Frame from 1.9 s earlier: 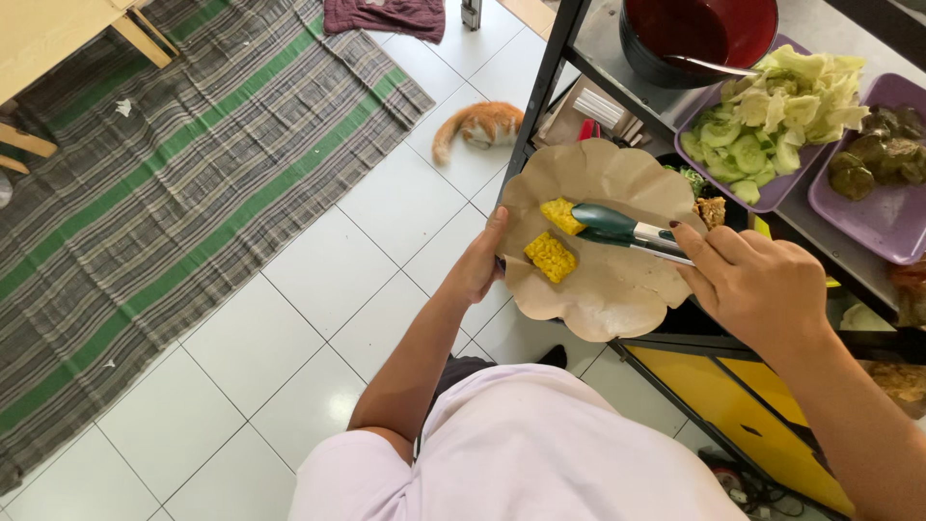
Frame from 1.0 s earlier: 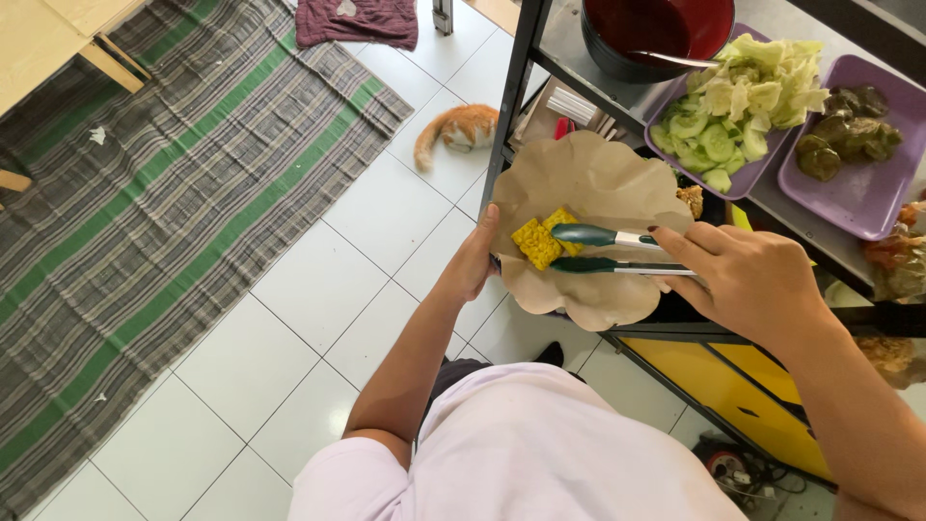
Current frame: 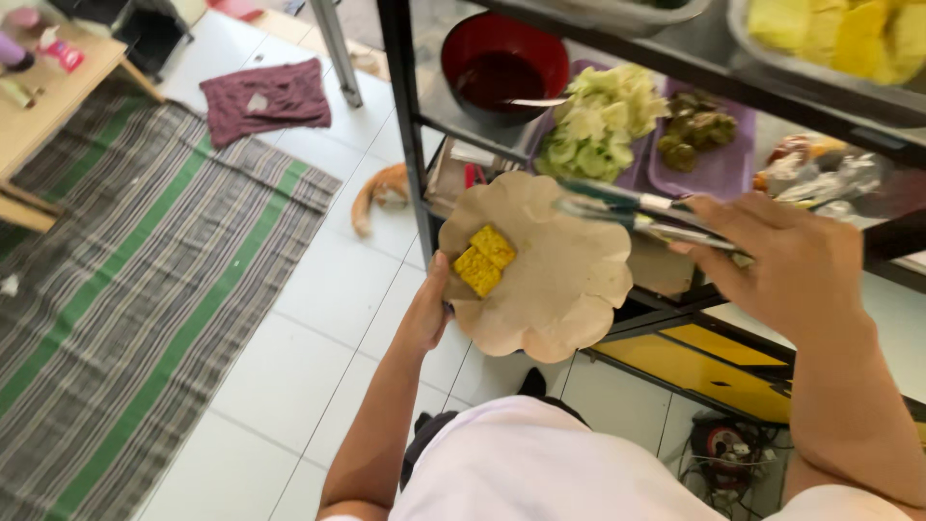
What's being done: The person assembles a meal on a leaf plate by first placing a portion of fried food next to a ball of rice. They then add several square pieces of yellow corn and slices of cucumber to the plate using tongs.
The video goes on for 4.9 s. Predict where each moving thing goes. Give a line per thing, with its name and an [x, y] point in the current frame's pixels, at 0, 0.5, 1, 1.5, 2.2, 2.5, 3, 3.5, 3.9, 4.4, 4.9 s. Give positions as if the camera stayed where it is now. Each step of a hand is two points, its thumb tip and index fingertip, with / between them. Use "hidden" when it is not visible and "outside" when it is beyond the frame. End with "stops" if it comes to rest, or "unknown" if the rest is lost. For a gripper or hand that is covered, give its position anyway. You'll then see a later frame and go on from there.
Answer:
scalloped plate lined with brown paper: [535, 268] [595, 246] [585, 250] [567, 252] [505, 233] [494, 234] [508, 238] [518, 237] [539, 233] [549, 236] [547, 233]
metal tongs with green tips: [644, 220] outside outside outside [566, 260] [546, 270] [569, 272] [601, 264] outside outside outside
yellow square food piece: [477, 271] [533, 243] [528, 250] [510, 258] [460, 260] [456, 263] [464, 264] [474, 262] [493, 252] [504, 252] [503, 250]
yellow square food piece: [493, 246] [552, 221] [545, 226] [525, 234] [463, 232] [456, 235] [467, 237] [478, 235] [500, 224] [511, 223] [509, 223]
yellow square food piece: hidden outside outside [719, 72] [508, 238] [495, 249] [510, 258] [521, 252] [542, 244] [553, 246] [552, 243]
left hand: [440, 254]/[471, 253] [498, 225]/[522, 219] [496, 232]/[515, 222] [476, 242]/[499, 235] [430, 258]/[454, 254] [428, 263]/[450, 255] [435, 264]/[456, 255] [444, 261]/[466, 252] [463, 248]/[491, 243] [474, 246]/[498, 238] [473, 245]/[499, 240]
right hand: [696, 242]/[704, 200] outside outside outside [591, 289]/[598, 256] [567, 297]/[572, 261] [589, 302]/[598, 258] [615, 293]/[633, 246] [906, 123]/outside outside outside

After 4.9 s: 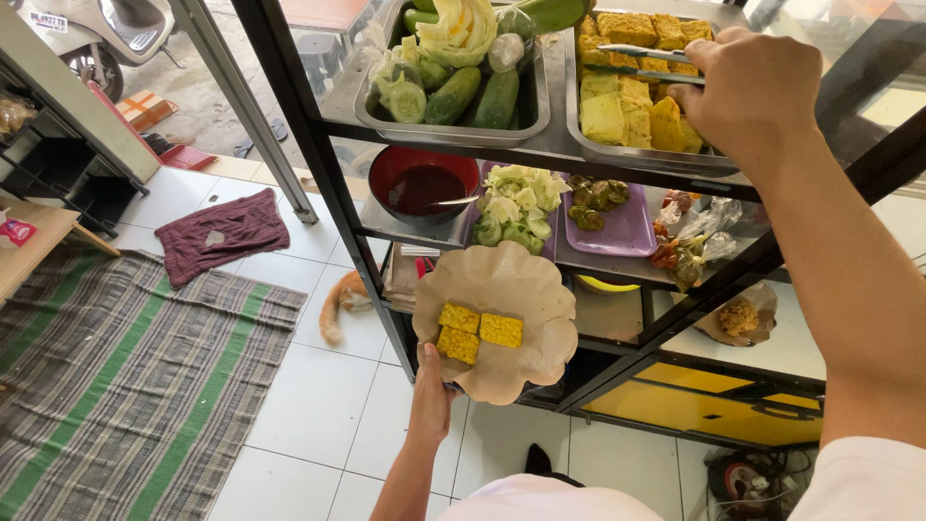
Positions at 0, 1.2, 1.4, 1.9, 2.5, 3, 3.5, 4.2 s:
scalloped plate lined with brown paper: [495, 321] [473, 332] [462, 341] [438, 344] [438, 335] [447, 341] [437, 363] [429, 434]
metal tongs with green tips: [654, 64] [621, 262] [528, 345] [478, 382] [469, 392] [488, 377] [559, 331] [524, 404]
yellow square food piece: [457, 344] [424, 352] [411, 360] [390, 372] [395, 369] [405, 366] [394, 381] [387, 424]
yellow square food piece: [459, 318] [432, 325] [420, 335] [397, 347] [398, 341] [410, 339] [402, 355] [409, 408]
yellow square food piece: [501, 330] [474, 345] [461, 364] [437, 363] [440, 355] [452, 353] [441, 375] [428, 447]
yellow square food piece: [596, 54] [508, 240] [448, 351] [414, 405] [415, 390] [448, 383] [431, 403] [404, 464]
left hand: [427, 346]/[454, 335] [384, 352]/[412, 341] [370, 356]/[401, 347] [344, 371]/[384, 356] [352, 373]/[389, 360] [362, 370]/[397, 353] [351, 380]/[389, 375] [350, 414]/[376, 409]
right hand: [676, 89]/[701, 60] [648, 293]/[646, 262] [569, 360]/[556, 327] [515, 385]/[491, 358] [506, 396]/[486, 366] [521, 396]/[510, 358] [545, 368]/[547, 347] [488, 439]/[488, 405]

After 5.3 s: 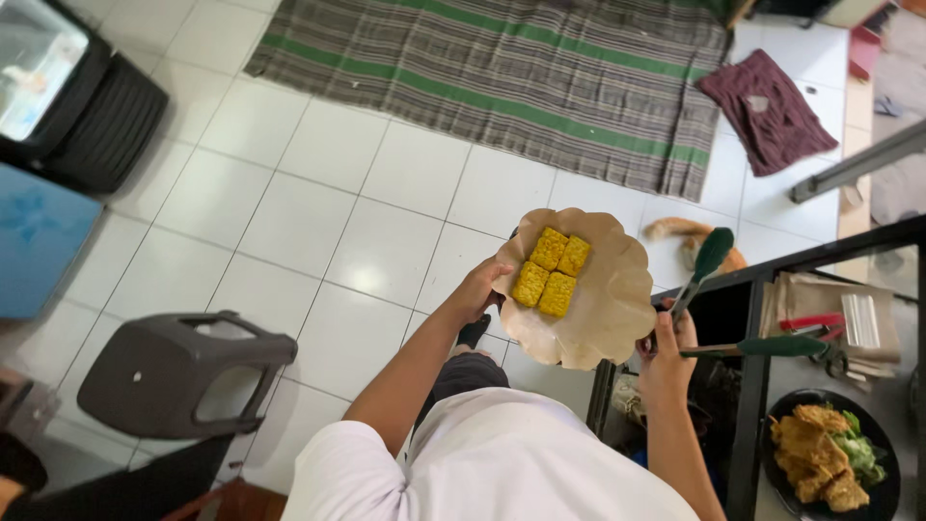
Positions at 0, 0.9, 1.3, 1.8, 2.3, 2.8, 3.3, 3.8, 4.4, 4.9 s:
scalloped plate lined with brown paper: [574, 287] [582, 332] [582, 328] [571, 296] [563, 310] [541, 312] [514, 302] [545, 327] [611, 340] [659, 322]
metal tongs with green tips: [712, 318] [616, 214] [593, 220] [612, 200] [602, 201] [568, 213] [637, 236] [654, 415] [708, 464] [729, 443]
yellow square food piece: [548, 247] [564, 288] [565, 285] [571, 260] [566, 276] [551, 281] [535, 271] [576, 303] [647, 324] [700, 317]
yellow square food piece: [573, 256] [587, 303] [589, 301] [587, 281] [579, 299] [560, 304] [539, 296] [574, 328] [643, 349] [687, 339]
yellow square food piece: [557, 294] [560, 336] [559, 330] [550, 296] [541, 309] [520, 309] [498, 295] [533, 315] [601, 331] [652, 311]
yellow square food piece: [530, 284] [535, 317] [535, 312] [535, 273] [530, 284] [513, 282] [496, 268] [538, 289] [610, 305] [668, 288]
left hand: [506, 267]/[521, 260] [517, 283]/[529, 286] [520, 274]/[533, 274] [508, 291]/[512, 278] [495, 290]/[508, 286] [475, 283]/[485, 281] [457, 266]/[473, 271] [496, 278]/[507, 287] [574, 286]/[581, 296] [637, 261]/[638, 273]
right hand: [662, 313]/[663, 303] [601, 266]/[607, 251] [589, 269]/[589, 254] [596, 245]/[601, 237] [592, 255]/[602, 235] [562, 254]/[576, 233] [585, 265]/[609, 268] [627, 455]/[635, 418] [681, 481]/[704, 473] [696, 451]/[730, 471]

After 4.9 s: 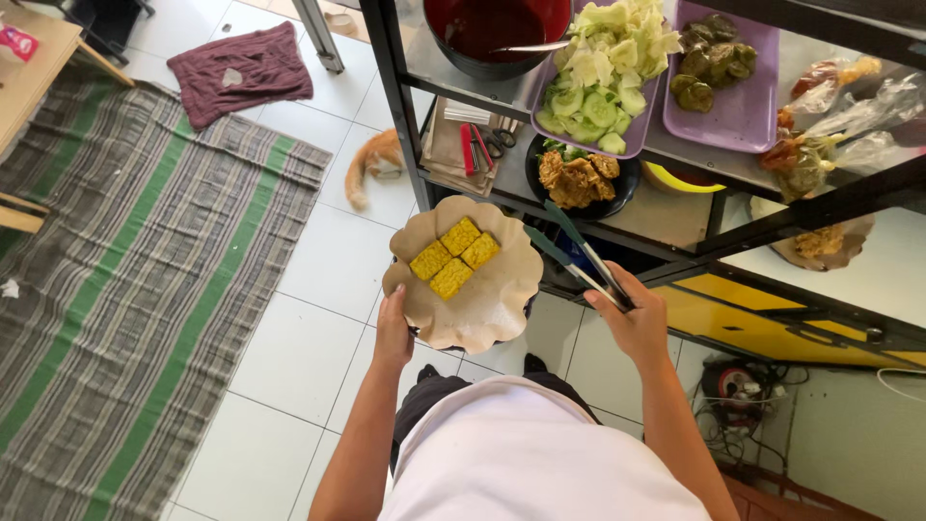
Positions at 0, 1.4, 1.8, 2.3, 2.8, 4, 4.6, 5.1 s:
scalloped plate lined with brown paper: [463, 274] [477, 268] [482, 266] [480, 268] [476, 260] [454, 258] [407, 268] [413, 264]
metal tongs with green tips: [582, 260] [661, 127] [641, 147] [651, 149] [643, 142] [619, 216] [502, 252] [532, 217]
yellow square food piece: [460, 236] [471, 230] [478, 228] [475, 230] [468, 222] [442, 220] [386, 235] [393, 229]
yellow square food piece: [480, 250] [493, 243] [498, 242] [496, 245] [490, 235] [465, 234] [409, 242] [418, 235]
yellow square food piece: [451, 278] [465, 272] [469, 270] [468, 273] [463, 267] [438, 267] [396, 281] [402, 274]
yellow square food piece: [430, 260] [444, 256] [448, 252] [446, 255] [439, 251] [414, 250] [369, 272] [374, 264]
round cucumber slice: hidden hidden hidden hidden [600, 138] [537, 171] [436, 252] [449, 243]
left hand: [399, 289]/[411, 283] [414, 284]/[428, 277] [418, 280]/[432, 274] [416, 282]/[431, 273] [412, 282]/[427, 273] [386, 286]/[399, 272] [355, 316]/[359, 295] [356, 308]/[365, 290]
right hand: [590, 293]/[606, 265] [674, 155]/[701, 134] [658, 180]/[686, 144] [669, 174]/[693, 148] [664, 177]/[692, 151] [636, 243]/[647, 226] [524, 260]/[528, 247] [549, 239]/[557, 216]

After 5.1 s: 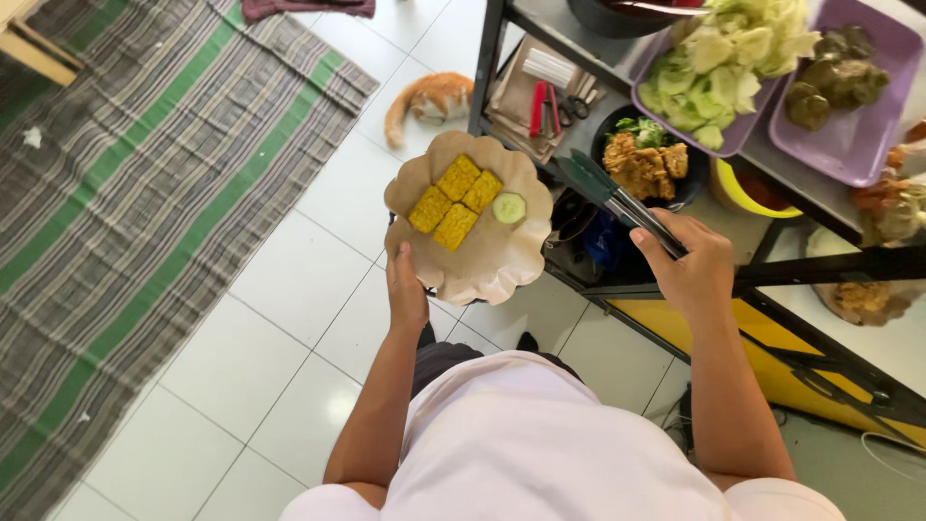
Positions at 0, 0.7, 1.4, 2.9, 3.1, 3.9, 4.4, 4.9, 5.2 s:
scalloped plate lined with brown paper: [469, 219] [491, 215] [494, 219] [501, 218] [503, 217] [503, 222] [475, 200] [469, 195] [451, 199]
metal tongs with green tips: [622, 204] [727, 185] [725, 178] [776, 138] [770, 134] [792, 134] [683, 197] [566, 237] [564, 230]
yellow square food piece: [459, 178] [488, 171] [490, 178] [501, 175] [503, 176] [500, 181] [464, 158] [453, 156] [431, 162]
yellow square food piece: [482, 191] [510, 189] [513, 194] [522, 193] [524, 193] [520, 197] [488, 173] [479, 169] [457, 173]
yellow square food piece: [454, 226] [477, 221] [480, 226] [489, 224] [490, 224] [488, 229] [460, 209] [454, 208] [437, 214]
yellow square food piece: [430, 208] [456, 201] [458, 206] [467, 203] [469, 204] [466, 209] [433, 191] [427, 192] [410, 200]
round cucumber slice: [508, 208] [533, 208] [535, 213] [543, 214] [544, 214] [545, 216] [517, 190] [509, 183] [488, 184]
round cucumber slice: hidden hidden hidden [739, 77] [739, 77] [755, 70] [601, 138] [491, 223] [481, 223]
left hand: [403, 247]/[412, 232] [425, 234]/[436, 221] [428, 237]/[437, 225] [436, 234]/[446, 220] [437, 234]/[448, 220] [436, 237]/[446, 224] [408, 233]/[416, 215] [404, 237]/[407, 214] [392, 242]/[389, 216]
right hand: [634, 232]/[647, 211] [738, 214]/[763, 193] [741, 206]/[762, 185] [777, 177]/[820, 160] [772, 171]/[814, 156] [797, 166]/[820, 157] [703, 229]/[716, 205] [594, 250]/[594, 240] [583, 250]/[590, 226]

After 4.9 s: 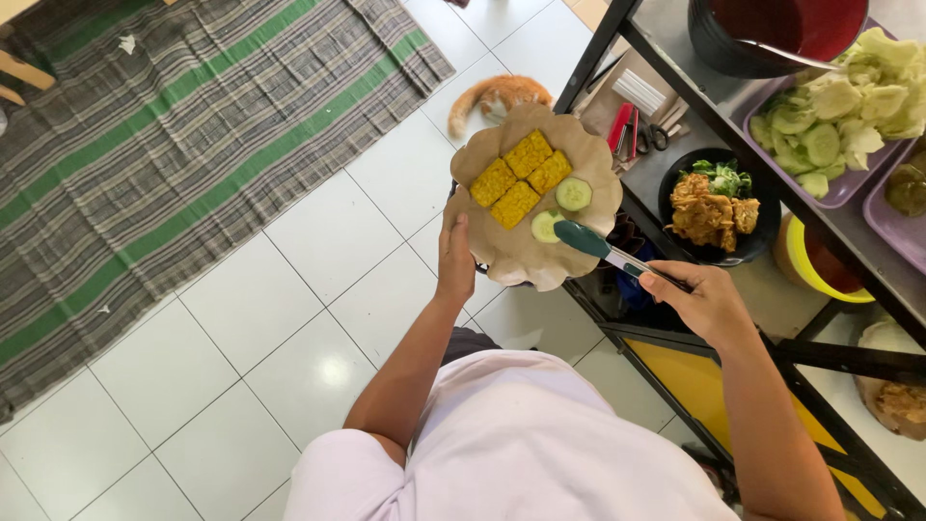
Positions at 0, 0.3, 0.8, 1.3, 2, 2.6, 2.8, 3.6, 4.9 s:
scalloped plate lined with brown paper: [532, 195] [515, 194] [508, 188] [510, 196] [525, 211] [574, 229] [581, 231] [566, 216] [555, 207]
metal tongs with green tips: [619, 259] [624, 251] [588, 255] [597, 253] [661, 230] [880, 309] [833, 299] [634, 277] [621, 264]
yellow square food piece: [528, 153] [506, 154] [496, 149] [500, 156] [522, 168] [586, 187] [592, 189] [566, 175] [552, 167]
yellow square food piece: [550, 172] [528, 171] [520, 164] [523, 173] [544, 186] [602, 210] [607, 213] [584, 196] [571, 184]
yellow square food piece: [515, 204] [498, 205] [491, 199] [492, 207] [510, 216] [561, 232] [564, 233] [548, 222] [539, 216]
yellow square food piece: [493, 182] [476, 186] [467, 181] [470, 187] [488, 195] [546, 206] [550, 208] [531, 199] [520, 195]
round cucumber slice: [573, 194] [552, 190] [544, 182] [548, 191] [569, 206] [620, 235] [625, 238] [603, 217] [593, 203]
round cucumber slice: [548, 227] [537, 225] [526, 214] [526, 214] [542, 229] [586, 251] [591, 253] [576, 237] [568, 228]
left hand: [461, 219]/[467, 199] [449, 221]/[450, 196] [442, 218]/[447, 200] [441, 220]/[449, 207] [456, 227]/[465, 215] [508, 227]/[521, 215] [514, 229]/[525, 216] [499, 228]/[504, 206] [493, 229]/[494, 206]
right hand: [645, 278]/[645, 269] [639, 274]/[650, 253] [605, 280]/[620, 254] [615, 277]/[632, 252] [667, 263]/[693, 240] [859, 345]/[893, 344] [822, 331]/[857, 324] [641, 308]/[667, 282] [628, 294]/[650, 272]

